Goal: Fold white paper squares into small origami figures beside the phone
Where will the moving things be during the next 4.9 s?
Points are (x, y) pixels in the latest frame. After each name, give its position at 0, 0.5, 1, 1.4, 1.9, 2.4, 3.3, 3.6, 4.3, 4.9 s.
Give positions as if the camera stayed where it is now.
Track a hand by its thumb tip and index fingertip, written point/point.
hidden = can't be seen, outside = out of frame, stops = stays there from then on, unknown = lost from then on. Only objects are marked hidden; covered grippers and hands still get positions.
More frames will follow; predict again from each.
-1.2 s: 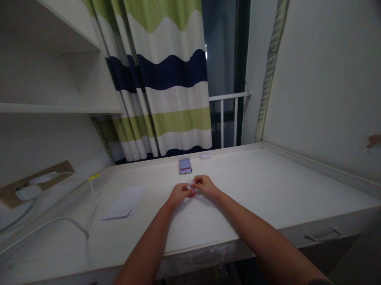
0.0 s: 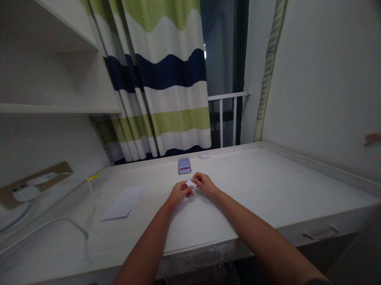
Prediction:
white origami paper boat: (191, 184) (190, 183) (191, 187) (191, 188) (188, 191) (189, 192) (188, 188) (187, 185) (188, 180) (189, 177)
left hand: (196, 187)/(194, 189) (195, 185)/(193, 188) (194, 184)/(193, 187) (191, 182)/(191, 189) (190, 183)/(188, 185) (189, 183)/(187, 185) (187, 180)/(186, 183) (181, 177)/(182, 179) (187, 180)/(184, 180) (187, 180)/(182, 180)
right hand: (190, 179)/(193, 182) (191, 179)/(193, 181) (190, 181)/(192, 184) (190, 181)/(193, 183) (188, 185)/(192, 187) (189, 185)/(191, 187) (190, 182)/(192, 184) (192, 179)/(194, 180) (195, 173)/(197, 175) (197, 171)/(198, 173)

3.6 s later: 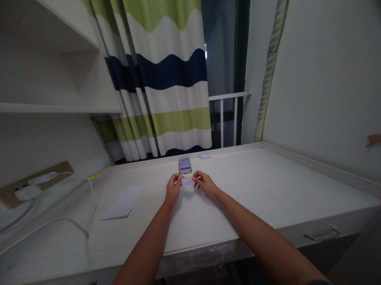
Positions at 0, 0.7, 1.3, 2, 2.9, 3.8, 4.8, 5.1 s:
white origami paper boat: (188, 184) (189, 180) (190, 177) (191, 177) (190, 181) stops
left hand: (182, 177)/(183, 179) (187, 180)/(184, 180) (187, 180)/(183, 180) (188, 180)/(183, 181) (189, 181)/(184, 181) stops
right hand: (192, 179)/(194, 180) (195, 173)/(197, 175) (197, 171)/(199, 173) (191, 181)/(192, 174) (190, 182)/(190, 180) (191, 185)/(192, 185) (192, 184)/(192, 184) (192, 184)/(192, 180)

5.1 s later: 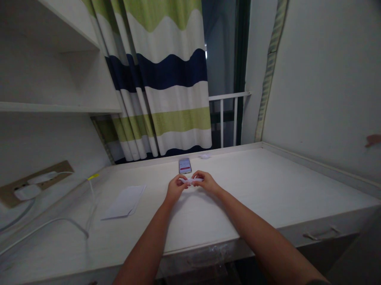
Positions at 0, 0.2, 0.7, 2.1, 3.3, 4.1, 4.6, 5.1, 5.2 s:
left hand: (191, 183)/(186, 181) (190, 183)/(186, 180) (189, 182)/(186, 178) (187, 178)/(189, 179) (182, 174)/(185, 174) (179, 173)/(182, 175) (179, 173)/(182, 174) (188, 178)/(189, 179) (189, 180)/(189, 177)
right hand: (192, 183)/(192, 179) (192, 183)/(192, 177) (192, 184)/(194, 183) (193, 179)/(193, 178) (194, 176)/(193, 175) (194, 173)/(193, 175) (195, 173)/(192, 175) (192, 183)/(194, 185) (192, 184)/(194, 184)

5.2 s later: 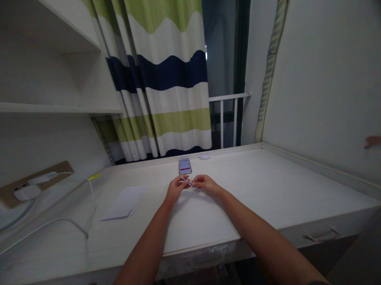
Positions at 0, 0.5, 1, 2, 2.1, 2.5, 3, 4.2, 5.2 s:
left hand: (189, 180)/(189, 177) (191, 183)/(190, 177) (192, 182)/(192, 178) (192, 185)/(192, 179) (193, 186)/(192, 179) (192, 186)/(191, 179) (193, 187)/(192, 179) (190, 189)/(191, 179) (190, 185)/(189, 179)

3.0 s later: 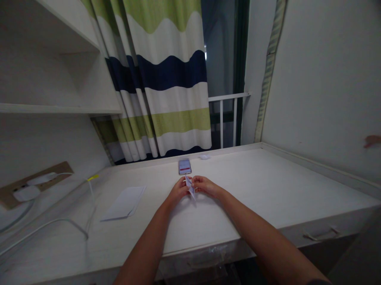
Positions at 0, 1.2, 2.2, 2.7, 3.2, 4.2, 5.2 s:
white origami paper boat: (190, 187) (190, 185) (190, 185) (190, 184) (191, 179) (193, 181) (208, 159)
left hand: (192, 187)/(191, 179) (190, 189)/(191, 179) (189, 185)/(189, 179) (189, 183)/(188, 177) (189, 183)/(186, 179) (188, 181)/(185, 181) (204, 161)/(203, 157)
right hand: (191, 186)/(194, 185) (192, 183)/(194, 182) (192, 182)/(194, 182) (192, 181)/(194, 181) (194, 179)/(197, 176) (200, 177)/(201, 176) (215, 158)/(215, 158)

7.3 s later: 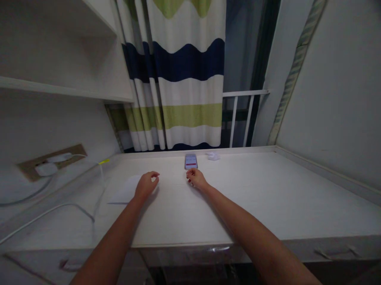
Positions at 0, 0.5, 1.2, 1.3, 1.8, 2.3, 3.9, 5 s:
white paper sheet: (126, 190) (135, 185) (135, 187) (135, 187) (133, 187) (157, 172) (194, 176) (196, 176)
left hand: (158, 177)/(160, 174) (144, 188)/(142, 185) (136, 186)/(138, 187) (137, 186)/(138, 188) (133, 182)/(133, 186) (145, 167)/(145, 169) unknown
right hand: (188, 175)/(188, 174) (177, 183)/(174, 182) (177, 184)/(174, 182) (177, 184)/(174, 182) (177, 184)/(174, 182) (176, 176)/(175, 173) (203, 171)/(199, 170) (197, 172)/(197, 173)

